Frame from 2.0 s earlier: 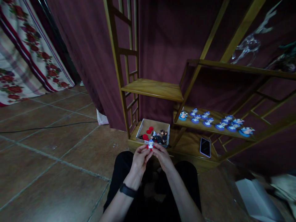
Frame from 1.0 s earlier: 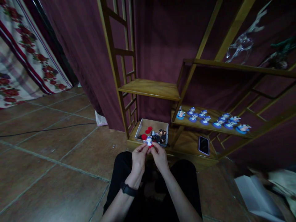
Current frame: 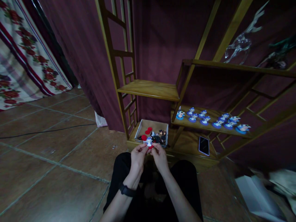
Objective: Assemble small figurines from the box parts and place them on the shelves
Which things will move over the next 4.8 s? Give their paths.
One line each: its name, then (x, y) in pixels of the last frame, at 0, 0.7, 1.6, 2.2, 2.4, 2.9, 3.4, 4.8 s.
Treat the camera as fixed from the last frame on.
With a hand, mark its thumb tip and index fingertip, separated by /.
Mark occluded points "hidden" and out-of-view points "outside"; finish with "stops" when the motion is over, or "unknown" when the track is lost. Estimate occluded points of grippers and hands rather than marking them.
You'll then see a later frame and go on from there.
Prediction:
white and purple unicorn figurine on red base: (149, 142) (149, 144) (150, 149) (150, 149) (149, 149) (148, 147) (149, 145) (147, 144)

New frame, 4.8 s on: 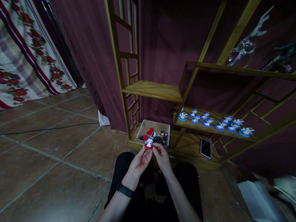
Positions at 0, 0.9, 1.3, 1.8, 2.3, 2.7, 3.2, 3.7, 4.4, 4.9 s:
white and purple unicorn figurine on red base: (149, 144) (148, 143) (149, 146) (154, 150) (156, 146) (151, 141) (151, 146) (151, 150) (142, 148) (138, 138)
left hand: (146, 147)/(148, 145) (144, 147)/(147, 145) (146, 148)/(151, 149) (149, 149)/(154, 151) (151, 148)/(155, 148) (149, 147)/(148, 142) (150, 154)/(143, 143) (146, 153)/(150, 151) (139, 152)/(143, 151) (135, 141)/(140, 139)
right hand: (154, 149)/(153, 145) (154, 149)/(153, 145) (153, 150)/(153, 144) (156, 152)/(154, 147) (160, 149)/(157, 144) (163, 149)/(161, 146) (156, 151)/(156, 144) (157, 154)/(156, 148) (155, 165)/(153, 159) (160, 156)/(157, 154)

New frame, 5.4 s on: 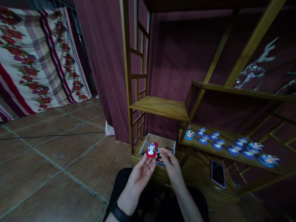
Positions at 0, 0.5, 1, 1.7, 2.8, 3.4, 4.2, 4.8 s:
white and purple unicorn figurine on red base: (151, 150) (156, 148) (156, 149) (156, 151) (156, 149) (157, 149) (184, 154) (186, 156)
left hand: (148, 155)/(152, 152) (154, 157)/(151, 147) (152, 152)/(156, 149) (152, 152)/(157, 153) (153, 153)/(157, 152) (155, 154)/(156, 151) (181, 160)/(180, 155) (181, 157)/(184, 157)
right hand: (163, 155)/(160, 150) (156, 153)/(158, 143) (163, 151)/(160, 147) (161, 153)/(159, 147) (166, 153)/(163, 148) (164, 152)/(162, 147) (186, 158)/(186, 148) (189, 157)/(188, 149)

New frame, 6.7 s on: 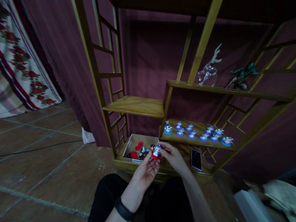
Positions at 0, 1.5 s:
white and purple unicorn figurine on red base: (156, 152) (173, 153)
left hand: (152, 152)/(155, 153) (169, 156)/(168, 153)
right hand: (161, 150)/(157, 143) (175, 152)/(172, 146)

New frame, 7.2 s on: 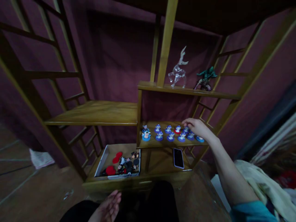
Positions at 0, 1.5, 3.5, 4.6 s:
right hand: (188, 126)/(182, 126) (131, 167)/(125, 167) (131, 163)/(127, 162) (126, 163)/(123, 160)

